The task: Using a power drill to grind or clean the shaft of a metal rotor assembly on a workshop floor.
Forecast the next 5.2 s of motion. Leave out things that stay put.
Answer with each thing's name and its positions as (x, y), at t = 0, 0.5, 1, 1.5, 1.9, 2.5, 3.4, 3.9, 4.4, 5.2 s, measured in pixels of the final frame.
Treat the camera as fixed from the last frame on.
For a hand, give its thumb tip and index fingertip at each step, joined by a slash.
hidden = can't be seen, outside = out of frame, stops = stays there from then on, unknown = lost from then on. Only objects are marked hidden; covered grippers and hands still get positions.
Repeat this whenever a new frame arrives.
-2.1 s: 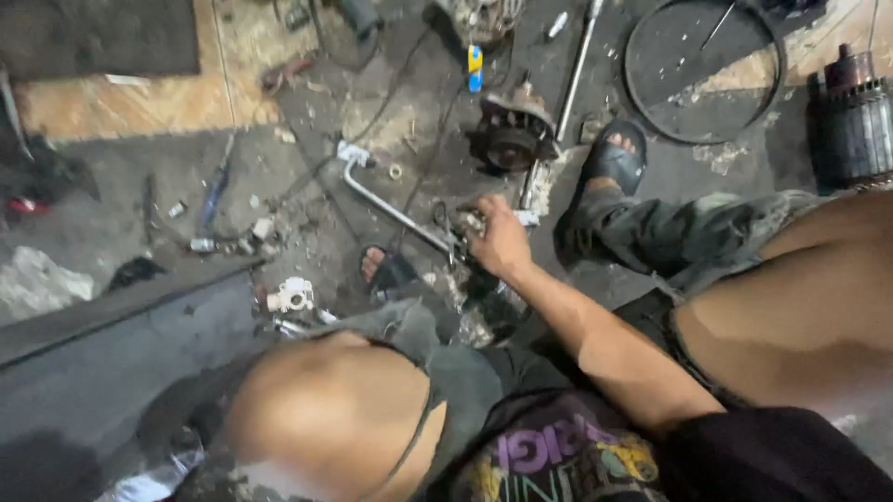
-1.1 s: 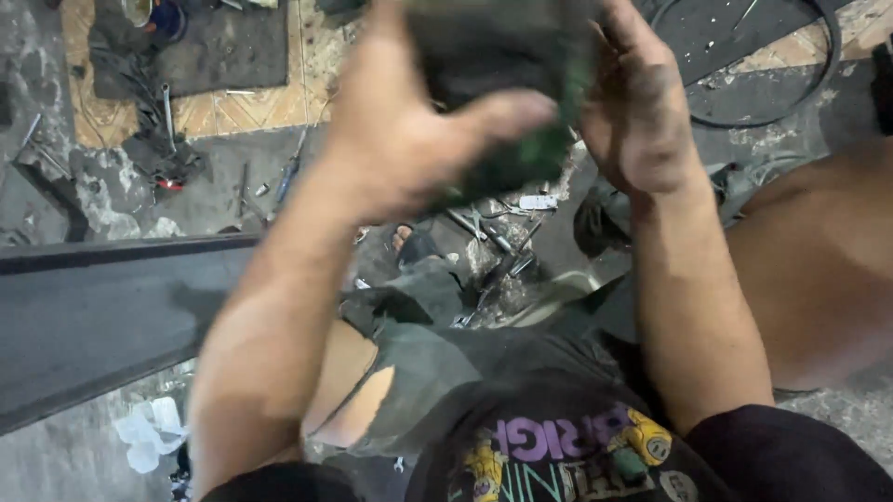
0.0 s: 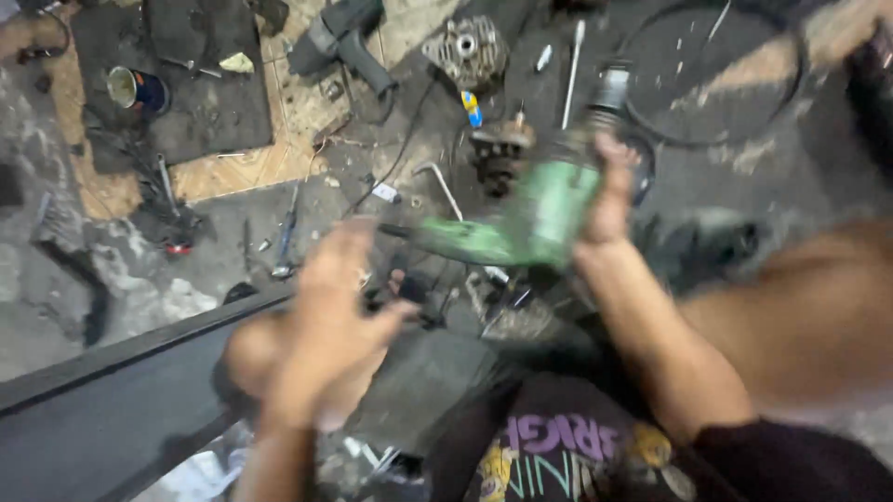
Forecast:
green power drill: (551, 202) (463, 216) (491, 208) (490, 204) (492, 209) (478, 207) (484, 208) stops
left hand: (416, 312)/(378, 225) (455, 300)/(433, 252) (478, 278)/(456, 215) (482, 275)/(459, 217) (484, 269)/(461, 215) (487, 271)/(448, 219) (485, 260)/(459, 205) stops
right hand: (602, 136)/(576, 138) (459, 180)/(476, 171) (489, 179)/(499, 182) (474, 187)/(493, 188) (476, 195)/(497, 195) (456, 190)/(483, 184) (469, 177)/(473, 192) stops

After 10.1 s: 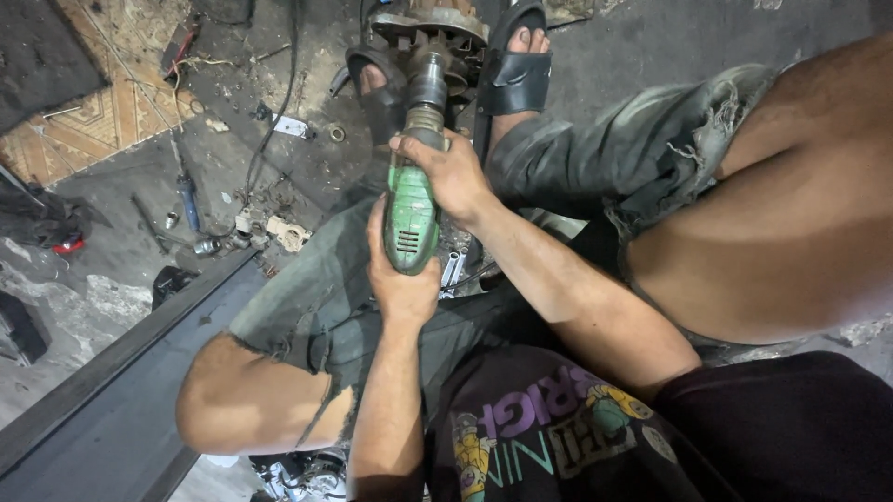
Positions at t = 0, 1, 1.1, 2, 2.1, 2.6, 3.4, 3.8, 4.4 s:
green power drill: (416, 174) (409, 174) (409, 173) (409, 173) (406, 174) (374, 200) (434, 150) (419, 176) (378, 183)
left hand: (428, 251)/(383, 192) (427, 252)/(377, 192) (427, 252)/(376, 192) (421, 243)/(375, 185) (422, 244)/(373, 186) (426, 274)/(347, 237) (96, 405)/outside (114, 159)/(14, 141) (168, 144)/(139, 128)
right hand: (385, 144)/(397, 152) (379, 141)/(392, 148) (378, 141)/(391, 148) (380, 141)/(390, 149) (377, 141)/(386, 148) (330, 186)/(344, 168) (383, 143)/(411, 80) (377, 152)/(392, 107) (345, 177)/(354, 144)

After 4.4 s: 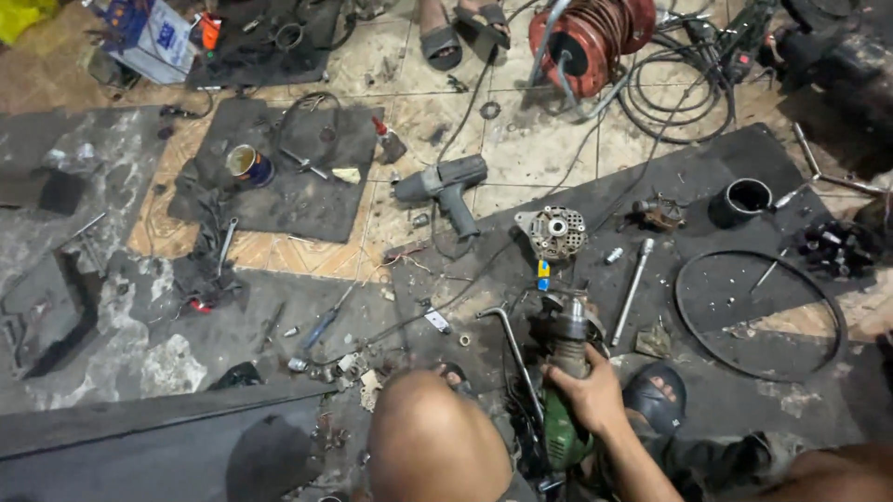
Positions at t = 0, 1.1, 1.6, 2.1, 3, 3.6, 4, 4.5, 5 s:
green power drill: (568, 393) (575, 403) (597, 382) (684, 379) (567, 461) (548, 405) stops
rusty metal rotor assembly with pulley: (565, 323) (585, 321) (561, 321) (554, 330) (547, 334) stops
left hand: (424, 300)/(412, 284) (577, 296)/(582, 284) (549, 316)/(552, 309) (520, 329)/(516, 322) outside/(534, 474) (593, 469)/(525, 419) (589, 464)/(529, 409) stops
right hand: (552, 377)/(561, 363) (555, 422)/(578, 389) (583, 384)/(599, 361) (694, 340)/(696, 346) (538, 437)/(547, 424) (538, 373)/(533, 384) stops

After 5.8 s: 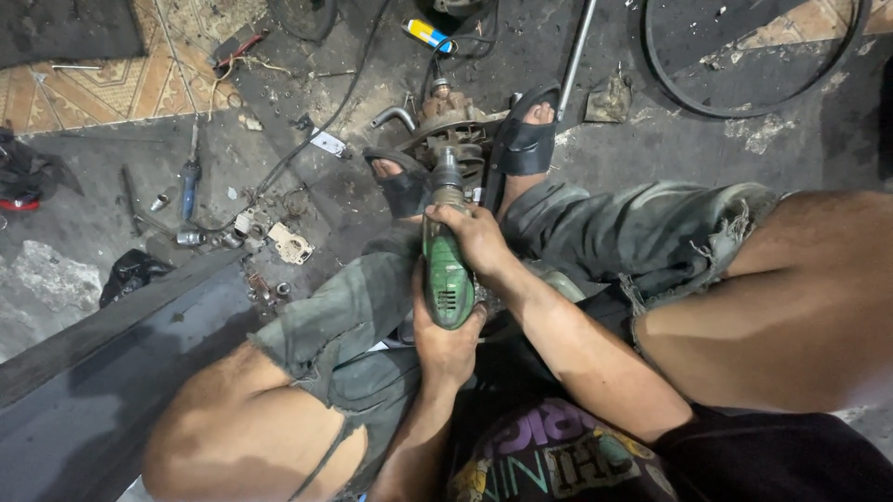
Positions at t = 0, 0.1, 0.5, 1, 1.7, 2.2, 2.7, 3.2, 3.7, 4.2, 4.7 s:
left hand: (489, 300)/(425, 249) (489, 299)/(425, 249) (489, 300)/(424, 250) (493, 301)/(426, 250) (489, 298)/(423, 248) (487, 301)/(423, 251) (488, 303)/(422, 253) (486, 314)/(418, 268) stops

